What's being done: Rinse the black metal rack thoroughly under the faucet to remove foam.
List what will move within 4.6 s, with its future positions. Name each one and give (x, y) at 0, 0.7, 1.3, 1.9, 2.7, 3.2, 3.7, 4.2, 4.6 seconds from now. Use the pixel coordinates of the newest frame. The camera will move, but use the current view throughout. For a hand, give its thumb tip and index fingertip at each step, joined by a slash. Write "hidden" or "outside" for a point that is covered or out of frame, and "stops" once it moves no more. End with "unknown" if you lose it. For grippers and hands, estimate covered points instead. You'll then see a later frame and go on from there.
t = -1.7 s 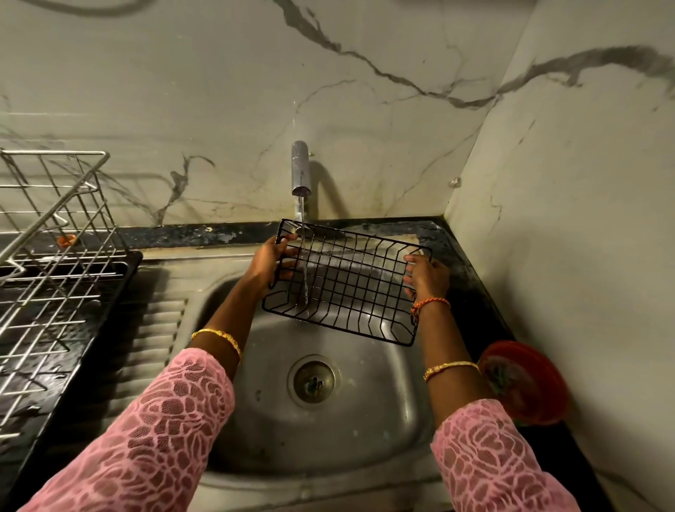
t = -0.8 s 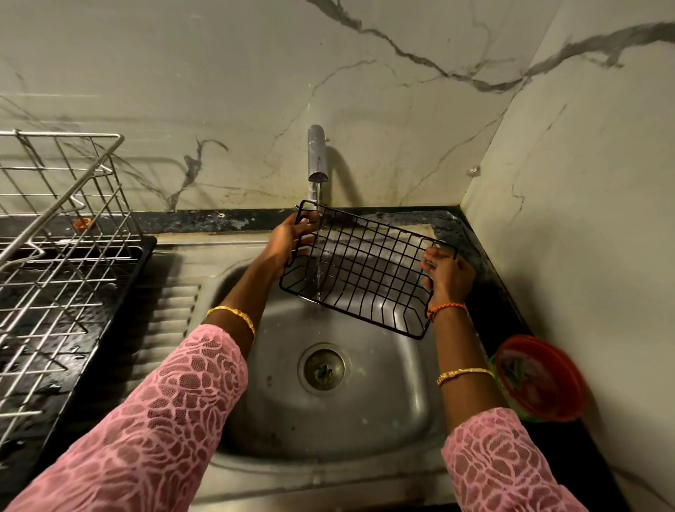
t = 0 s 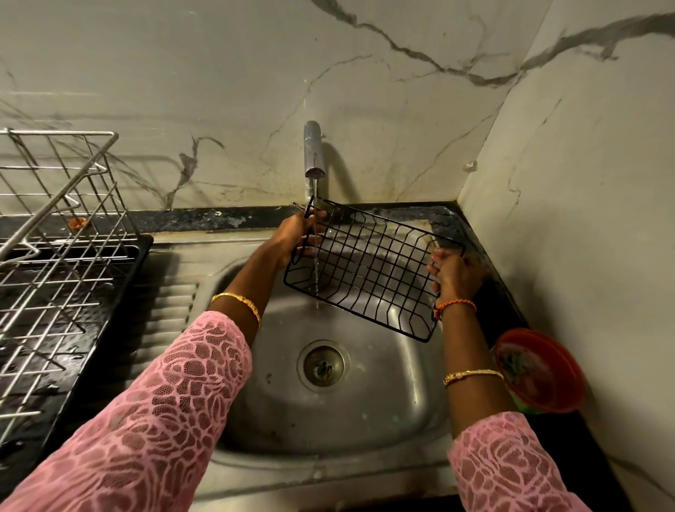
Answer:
black wire rack basket: (371, 270) (363, 276) (340, 285) (333, 295) (299, 297) (310, 311) (339, 293) (349, 307) (340, 319)
left hand: (311, 217)/(327, 218) (297, 250)/(309, 245) (317, 246)/(326, 233) (298, 259)/(321, 252) (254, 273)/(270, 251) (327, 259)/(337, 250) (282, 277)/(256, 263) (293, 256)/(294, 268) (294, 260)/(283, 274)
right hand: (441, 262)/(432, 253) (415, 304)/(407, 295) (382, 323)/(382, 332) (355, 251)/(354, 268) (292, 233)/(309, 243) (328, 266)/(321, 239) (396, 256)/(394, 254) (398, 325)/(394, 332) (392, 324)/(421, 314)

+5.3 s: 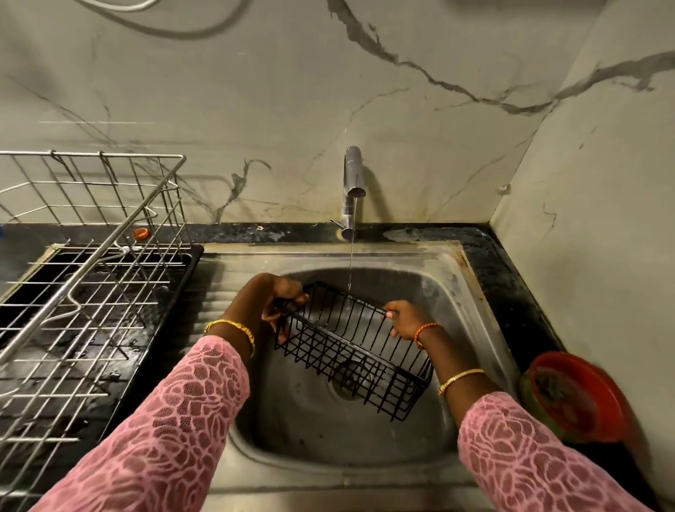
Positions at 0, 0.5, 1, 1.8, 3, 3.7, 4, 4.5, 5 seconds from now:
black wire rack basket: (352, 349) (373, 340) (368, 336) (382, 326) (355, 350) (366, 354) (373, 343) (371, 329) (371, 314)
left hand: (303, 304)/(295, 314) (332, 292)/(320, 300) (327, 292)/(317, 297) (338, 288)/(339, 294) (330, 278)/(307, 288) (340, 280)/(320, 290) (347, 268)/(326, 284) (351, 247)/(342, 264) (395, 251)/(363, 250)
right hand: (392, 319)/(383, 316) (423, 305)/(416, 302) (422, 296)/(415, 294) (431, 270)/(430, 269) (404, 310)/(411, 312) (416, 318)/(422, 318) (422, 303)/(429, 305) (412, 309)/(410, 320) (409, 322)/(402, 313)

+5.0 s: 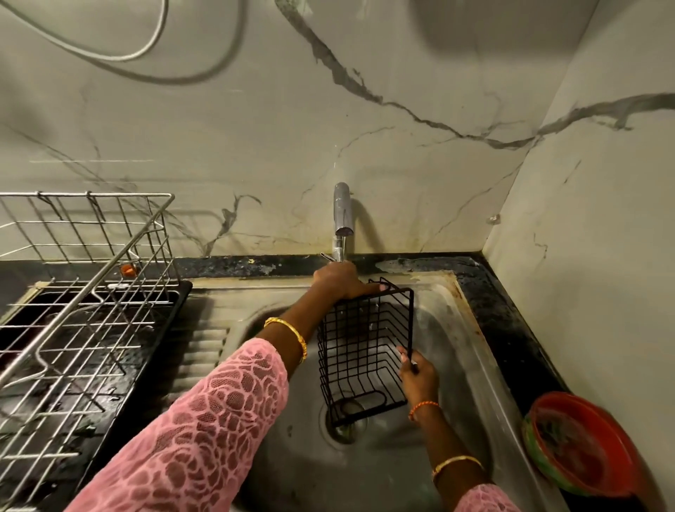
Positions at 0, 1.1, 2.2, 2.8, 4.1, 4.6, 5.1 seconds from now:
black wire rack basket: (365, 352) (343, 337) (360, 335) (375, 333) (333, 357) (324, 344) (323, 326)
left hand: (387, 287)/(355, 285) (314, 276)/(317, 279) (316, 271)/(328, 283) (334, 271)/(347, 278) (292, 284)/(284, 311) (282, 266)/(277, 288) (277, 242)/(276, 267)
right hand: (404, 358)/(397, 349) (377, 350)/(372, 347) (404, 350)/(395, 346) (414, 359)/(408, 348) (365, 340)/(363, 345) (362, 327)/(356, 330) (361, 314)/(358, 315)

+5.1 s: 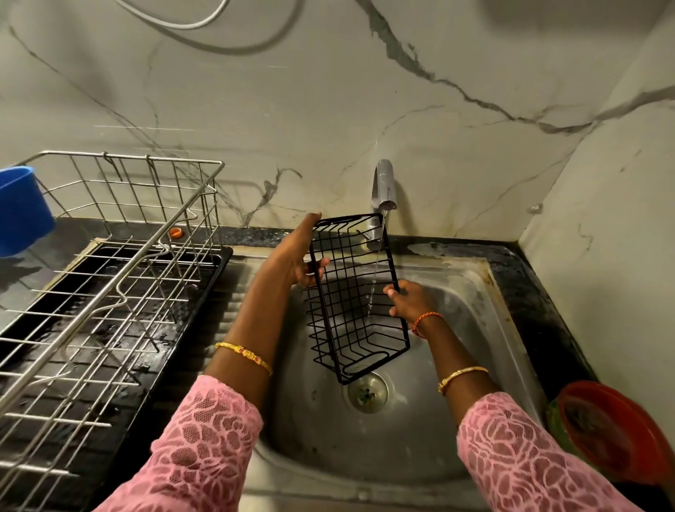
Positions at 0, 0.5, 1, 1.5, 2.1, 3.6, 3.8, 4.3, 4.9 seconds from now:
black wire rack basket: (355, 298) (350, 286) (350, 293) (352, 307) (366, 318) (373, 325) (365, 334) (334, 336) (365, 341)
left hand: (320, 212)/(316, 237) (295, 219)/(300, 241) (271, 296)/(299, 306) (303, 352)/(313, 330) (318, 325)/(317, 323) (334, 303)/(350, 316) (320, 282)/(342, 303) (272, 299)/(296, 315) (296, 292)/(329, 302)
right hand: (392, 291)/(388, 292) (383, 267)/(382, 268) (370, 253)/(374, 251) (383, 269)/(374, 259) (424, 302)/(410, 303) (403, 318)/(396, 310) (394, 318)/(385, 305) (367, 272)/(365, 274) (396, 263)/(373, 272)

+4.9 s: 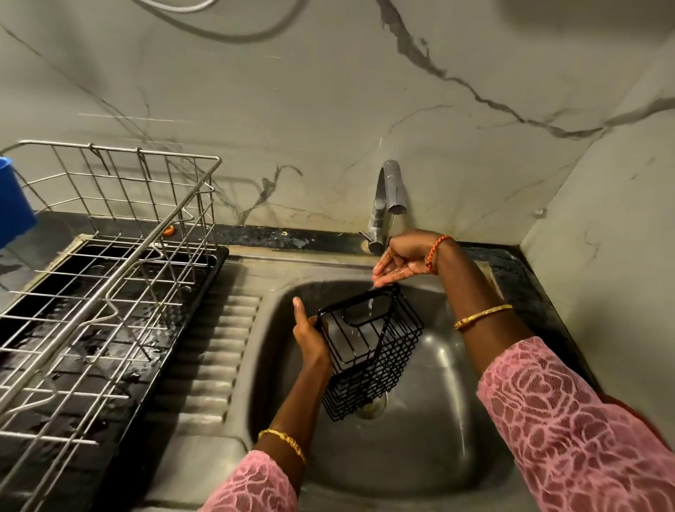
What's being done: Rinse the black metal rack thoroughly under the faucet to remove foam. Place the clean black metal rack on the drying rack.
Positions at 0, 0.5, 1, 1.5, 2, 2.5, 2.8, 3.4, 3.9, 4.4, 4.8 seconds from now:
black wire rack basket: (368, 348) (354, 341) (369, 332) (359, 328) (395, 316) (412, 317) (399, 331) (352, 319) (356, 315) (376, 324) (388, 334)
left hand: (296, 296)/(331, 307) (280, 298)/(305, 314) (300, 291)/(319, 302) (288, 293)/(306, 306) (342, 265)/(357, 283) (380, 246)/(385, 261) (393, 244)/(392, 269) (323, 258)/(327, 293) (323, 261)/(328, 290) (308, 264)/(323, 280) (285, 300)/(314, 322)
right hand: (401, 268)/(377, 277) (399, 264)/(390, 271) (397, 278)/(389, 285) (380, 268)/(372, 277) (424, 255)/(417, 263) (454, 257)/(439, 274) (423, 259)/(416, 279) (366, 240)/(355, 240) (392, 235)/(388, 232) (426, 323)/(408, 346) (449, 329)/(436, 326)

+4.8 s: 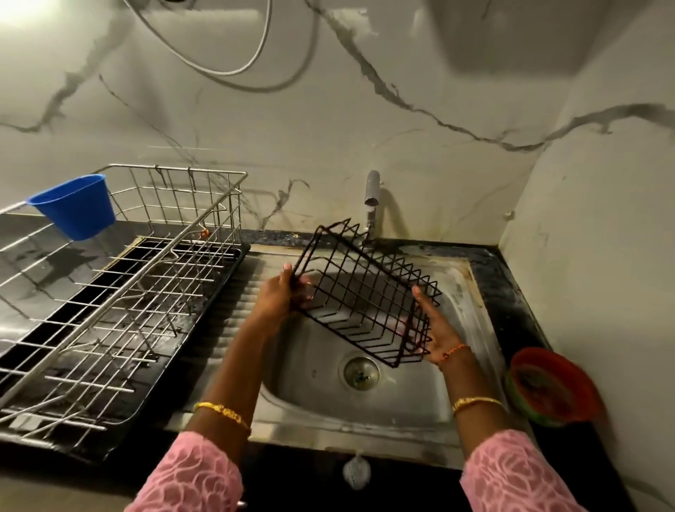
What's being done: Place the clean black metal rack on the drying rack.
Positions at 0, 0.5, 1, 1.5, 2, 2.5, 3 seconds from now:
black wire rack basket: (364, 292) (326, 231) (129, 184) (73, 251) (117, 293) (100, 289) (107, 288)
left hand: (286, 261)/(307, 279) (251, 206)/(250, 228) (37, 170)/(64, 207) (16, 243)/(27, 264) (63, 288)/(69, 303) (46, 268)/(48, 270) (52, 288)/(70, 278)
right hand: (412, 291)/(407, 295) (370, 189)/(393, 191) (118, 128)/(183, 129) (111, 212)/(120, 193) (127, 244)/(126, 234) (122, 257)/(168, 256) (121, 265)/(166, 263)

